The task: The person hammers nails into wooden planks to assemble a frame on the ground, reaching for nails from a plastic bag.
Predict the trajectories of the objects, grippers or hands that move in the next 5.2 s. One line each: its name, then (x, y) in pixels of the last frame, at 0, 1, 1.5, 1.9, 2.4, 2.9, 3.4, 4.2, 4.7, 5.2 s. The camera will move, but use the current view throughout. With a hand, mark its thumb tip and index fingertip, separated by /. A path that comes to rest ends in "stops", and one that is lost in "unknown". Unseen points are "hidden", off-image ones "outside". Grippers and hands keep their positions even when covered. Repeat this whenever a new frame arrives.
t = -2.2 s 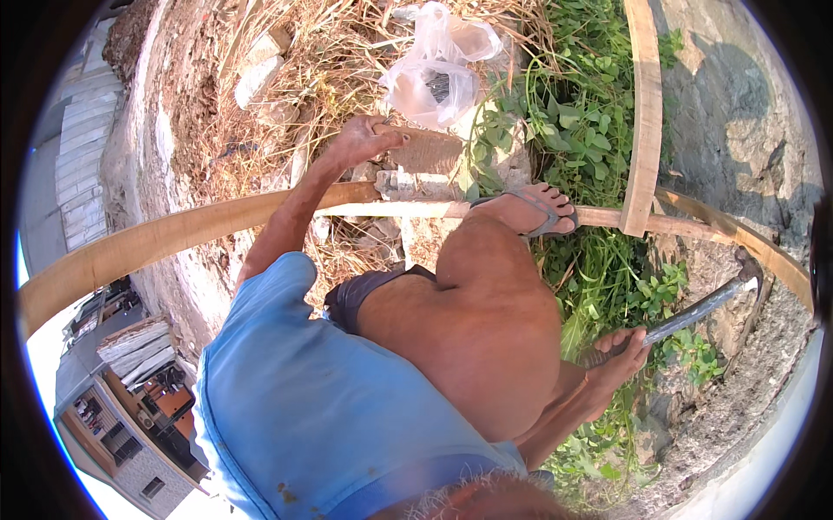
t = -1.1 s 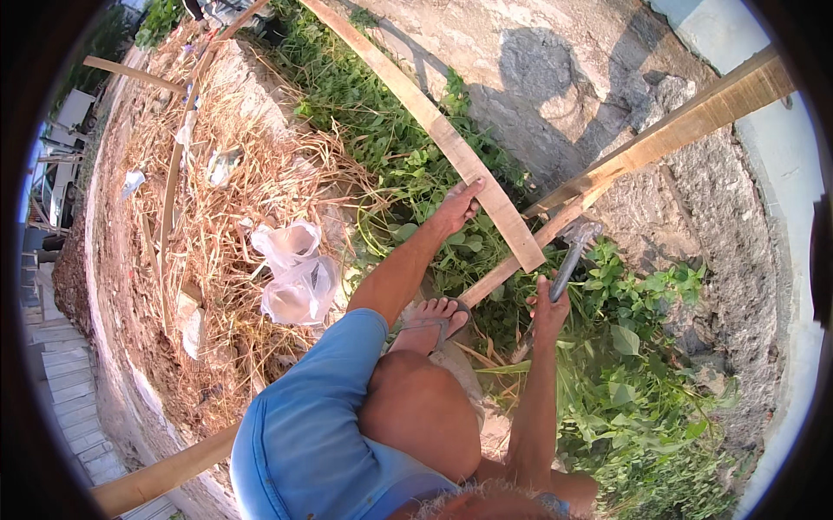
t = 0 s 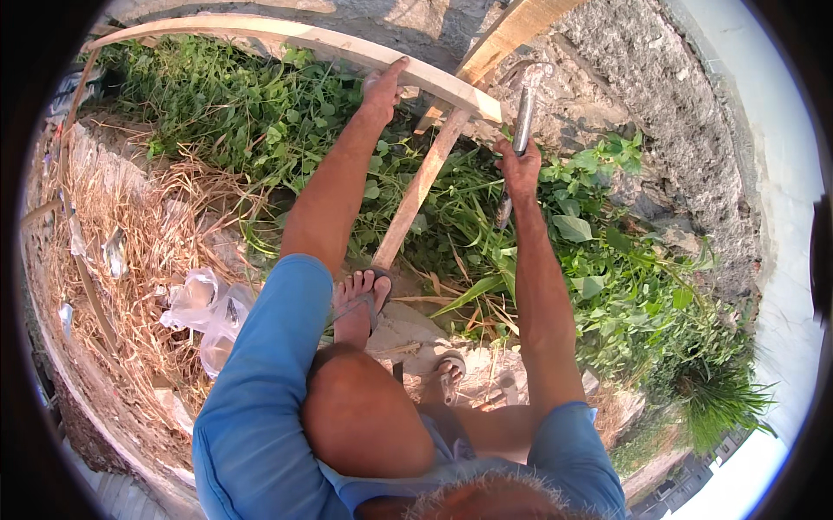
metal claw hammer: (522, 133) (516, 174) (502, 180) (507, 181) (512, 177) (517, 174) (519, 174) (515, 175) (522, 174) (531, 175)
long pale wooden plank: (293, 32) (333, 53) (351, 87) (344, 87) (340, 79) (333, 63) (336, 64) (304, 44) (319, 38) (344, 39)
small steel nail: hidden (404, 100) (414, 111) (413, 112) (430, 107) (436, 110) (441, 113) (457, 117) (467, 119) (477, 117)
left hand: (408, 63)/(399, 72) (397, 102)/(408, 97) (421, 112)/(420, 108) (422, 114)/(421, 106) (434, 109)/(434, 102) (437, 110)/(439, 103) (440, 117)/(443, 106) (455, 122)/(462, 112) (469, 123)/(474, 113) (479, 121)/(482, 113)
right hand: (501, 140)/(510, 132) (508, 169)/(507, 181) (494, 176)/(496, 187) (498, 175)/(501, 184) (502, 172)/(504, 184) (507, 169)/(512, 183) (507, 169)/(511, 182) (505, 172)/(507, 183) (514, 172)/(516, 184) (524, 173)/(526, 186)

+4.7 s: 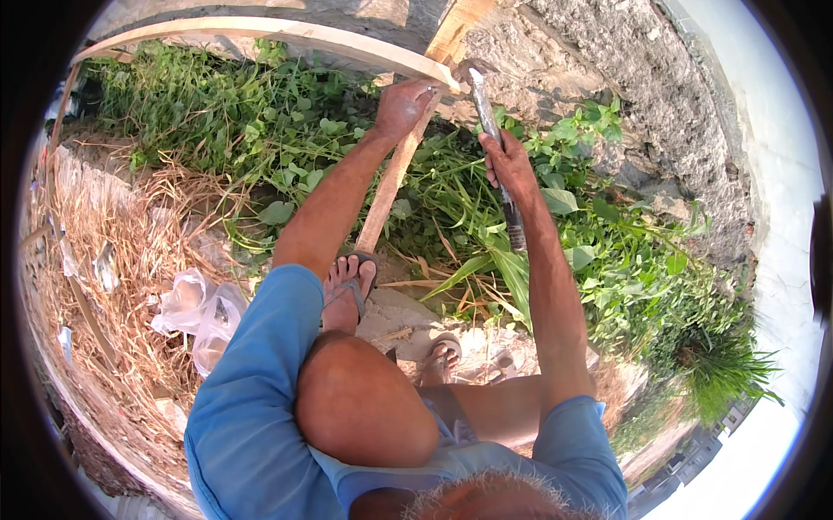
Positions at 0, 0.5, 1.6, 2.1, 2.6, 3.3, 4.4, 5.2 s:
metal claw hammer: (492, 136) (502, 137) (497, 137) (501, 138) (497, 138) (488, 128) (464, 137) (483, 175)
long pale wooden plank: (273, 27) (289, 26) (284, 28) (283, 26) (284, 28) (274, 32) (276, 32) (295, 15)
left hand: (433, 93)/(437, 83) (443, 91)/(445, 82) (443, 88)/(431, 90) (450, 87)/(439, 86) (438, 90)/(437, 81) (441, 92)/(440, 85) (434, 98)/(437, 86) (415, 66)/(427, 34)
right hand: (482, 135)/(487, 148) (494, 136)/(498, 150) (489, 137)/(492, 150) (492, 137)/(494, 150) (487, 138)/(489, 150) (485, 149)/(497, 154) (466, 159)/(485, 161) (484, 180)/(502, 167)

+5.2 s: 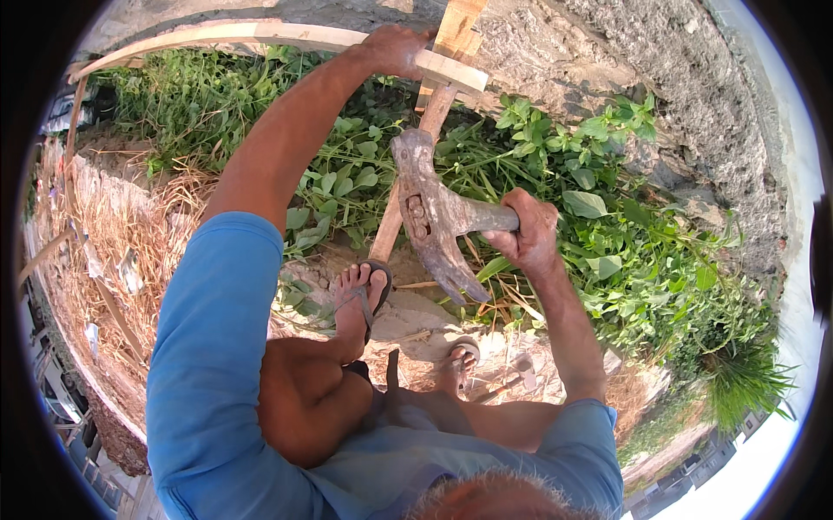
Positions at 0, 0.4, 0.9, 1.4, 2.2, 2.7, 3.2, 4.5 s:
metal claw hammer: (479, 217) (469, 221) (490, 224) (492, 158) (545, 275) (561, 247) (501, 185) (542, 218)
long pale wooden plank: (276, 31) (268, 33) (275, 33) (277, 32) (332, 44) (336, 44) (320, 36) (313, 39)
left hand: (415, 75)/(427, 37) (410, 76)/(420, 39) (418, 79)/(425, 41) (415, 77)/(427, 41) (393, 97)/(416, 50) (398, 94)/(418, 51) (397, 81)/(412, 43) (405, 83)/(422, 42)
right hand: (479, 226)/(503, 206) (469, 220)/(499, 200) (482, 208)/(506, 190) (489, 174)/(513, 173) (467, 240)/(485, 210) (478, 216)/(493, 211) (473, 182)/(480, 186) (497, 177)/(499, 179)

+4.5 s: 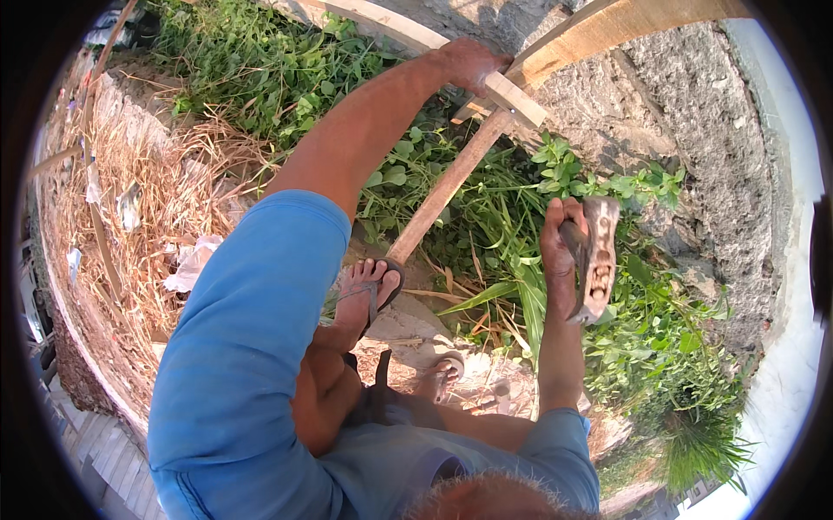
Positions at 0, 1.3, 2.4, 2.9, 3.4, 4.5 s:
metal claw hammer: (581, 247) (534, 158) (471, 333) (496, 289) (519, 298) (499, 263)
long pale wooden plank: (384, 19) (386, 12) (503, 87) stops
small steel nail: hidden hidden hidden hidden (250, 372) (432, 154)
left hand: (481, 90)/(505, 57) (479, 82)/(512, 48) (228, 350)/(228, 344) (252, 310)/(248, 305) (256, 380)/(254, 374) (440, 156)/(445, 141)
right hand: (549, 201)/(550, 203) (543, 187)/(551, 184) (473, 354)/(480, 352) (494, 316)/(507, 304) (526, 324)/(537, 306) (509, 295)/(522, 286)

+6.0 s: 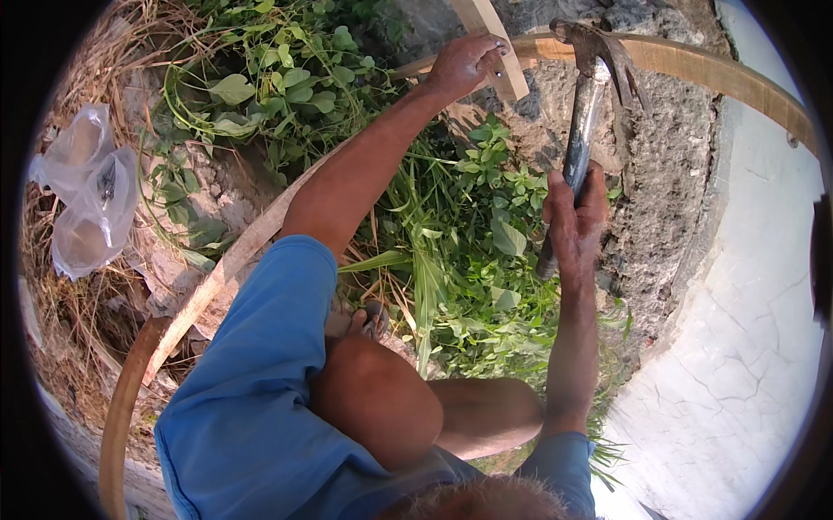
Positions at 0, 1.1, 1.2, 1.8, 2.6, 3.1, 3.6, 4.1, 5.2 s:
metal claw hammer: (581, 136) (557, 143) (558, 149) (547, 128) (570, 94) (574, 78) (562, 158) (556, 150) (565, 157)
long pale wooden plank: (484, 23) (492, 23) (488, 18) outside outside outside outside outside (516, 60)
left hand: (497, 52)/(502, 42) (504, 63)/(512, 52) (503, 63)/(512, 53) (513, 3)/(482, 8) outside outside (530, 51)/(531, 39) (518, 62)/(534, 48) (473, 29)/(438, 9)
right hand: (556, 170)/(562, 170) (538, 162)/(550, 165) (539, 165)/(551, 167) (544, 160)/(559, 161) (571, 121)/(583, 139) (578, 116)/(581, 136) (566, 153)/(550, 173) (555, 144)/(540, 162) (552, 168)/(559, 169)

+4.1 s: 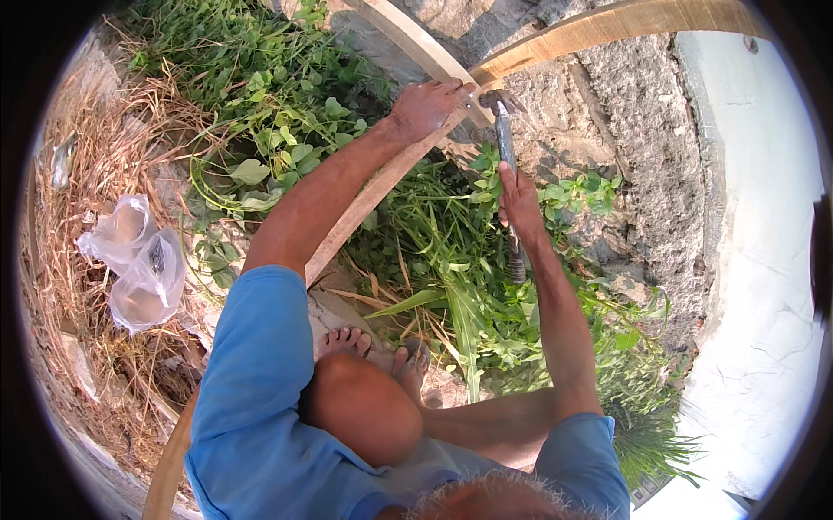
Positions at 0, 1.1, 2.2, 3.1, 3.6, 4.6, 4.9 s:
metal claw hammer: (508, 169) (524, 173) (493, 151) (567, 161) (583, 163) (545, 194) (449, 194)
long pale wooden plank: (410, 36) (463, 102) (463, 102) (437, 4) (463, 16) (395, 53) (366, 54)
left hand: (456, 106)/(466, 89) (418, 89)/(392, 79) (317, 213)/(304, 193) (550, 92)/(522, 85) (576, 99)/(556, 99) (431, 156)/(432, 156) (438, 168)/(438, 165)
right hand: (502, 165)/(500, 183) (514, 186)/(525, 184) (476, 165)/(490, 168) (567, 184)/(568, 186) (589, 190)/(589, 187) (550, 216)/(560, 211) (480, 221)/(460, 185)

